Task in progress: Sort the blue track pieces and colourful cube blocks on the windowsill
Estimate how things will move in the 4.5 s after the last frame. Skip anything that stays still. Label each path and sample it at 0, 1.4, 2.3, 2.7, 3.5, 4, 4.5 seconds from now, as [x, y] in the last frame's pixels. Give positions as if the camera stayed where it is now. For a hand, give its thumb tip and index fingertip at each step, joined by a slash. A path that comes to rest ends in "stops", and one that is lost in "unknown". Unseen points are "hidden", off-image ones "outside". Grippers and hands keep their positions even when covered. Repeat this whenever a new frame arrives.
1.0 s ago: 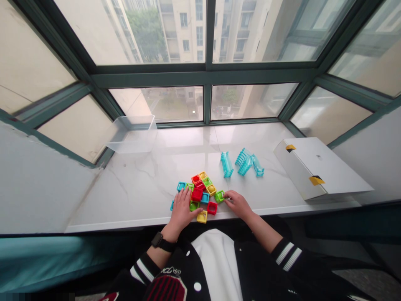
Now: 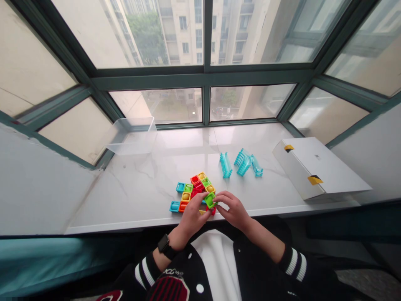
green cube block: [210, 201] [221, 197] [230, 185] stops
left hand: [210, 209]/[210, 195] [214, 209]/[211, 194] [191, 197]/[191, 192] [191, 197]/[191, 192] [191, 197]/[190, 193] [194, 201]/[191, 190] [200, 214]/[199, 192]
right hand: [217, 205]/[213, 202] [223, 201]/[221, 189] [232, 189]/[230, 180] [232, 189]/[230, 180] [231, 189]/[231, 180] [238, 196]/[238, 192] [214, 216]/[209, 204]

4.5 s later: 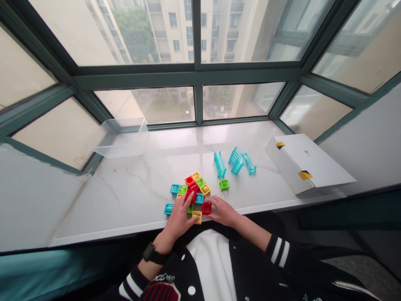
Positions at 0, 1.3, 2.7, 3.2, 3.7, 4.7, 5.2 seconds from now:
red cube block: [207, 207] [213, 199] [207, 205] [209, 202] [244, 183] [239, 183] [239, 182]
yellow cube block: [197, 217] [199, 209] stops
left hand: [195, 216]/[194, 193] [196, 205]/[192, 192] [206, 212]/[205, 198] [207, 212]/[205, 197] [198, 209]/[197, 197] [195, 206]/[193, 196] [193, 205]/[191, 195]
right hand: [210, 216]/[204, 205] [217, 203]/[217, 193] [210, 210]/[207, 199] [208, 213]/[207, 191] [241, 187]/[246, 177] [237, 187]/[242, 177] [237, 187]/[242, 177]

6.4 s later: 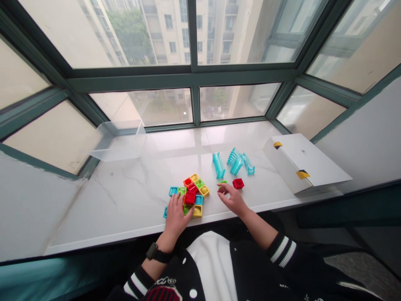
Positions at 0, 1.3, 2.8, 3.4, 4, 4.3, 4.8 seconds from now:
yellow cube block: [197, 211] [201, 210] [213, 202] [205, 207] [206, 210] [206, 210] [203, 204]
left hand: [191, 206]/[184, 195] [191, 208]/[189, 199] [190, 208]/[187, 196] [203, 212]/[202, 200] [201, 214]/[202, 207] [200, 215]/[205, 207] [204, 212]/[201, 198]
right hand: [220, 194]/[217, 186] [208, 216]/[204, 213] [217, 205]/[220, 203] [209, 214]/[211, 210] [209, 215]/[205, 201] [209, 219]/[204, 201] [206, 210]/[205, 198]

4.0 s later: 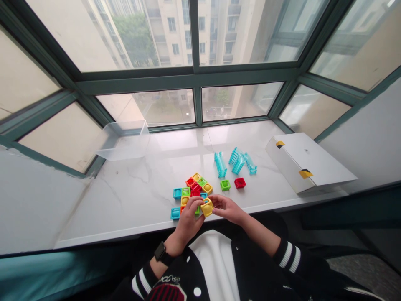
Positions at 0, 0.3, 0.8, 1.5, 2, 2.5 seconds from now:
yellow cube block: [207, 207] [207, 207] [205, 201] [218, 201] [231, 199] [230, 200]
left hand: [202, 211]/[204, 205] [202, 212]/[206, 204] [206, 210]/[203, 196] [206, 212]/[205, 198] [193, 206]/[195, 198] [191, 204]/[192, 197]
right hand: [211, 212]/[207, 199] [211, 216]/[206, 199] [208, 207]/[207, 196] [218, 207]/[218, 197] [233, 203]/[231, 194] [233, 204]/[231, 195]

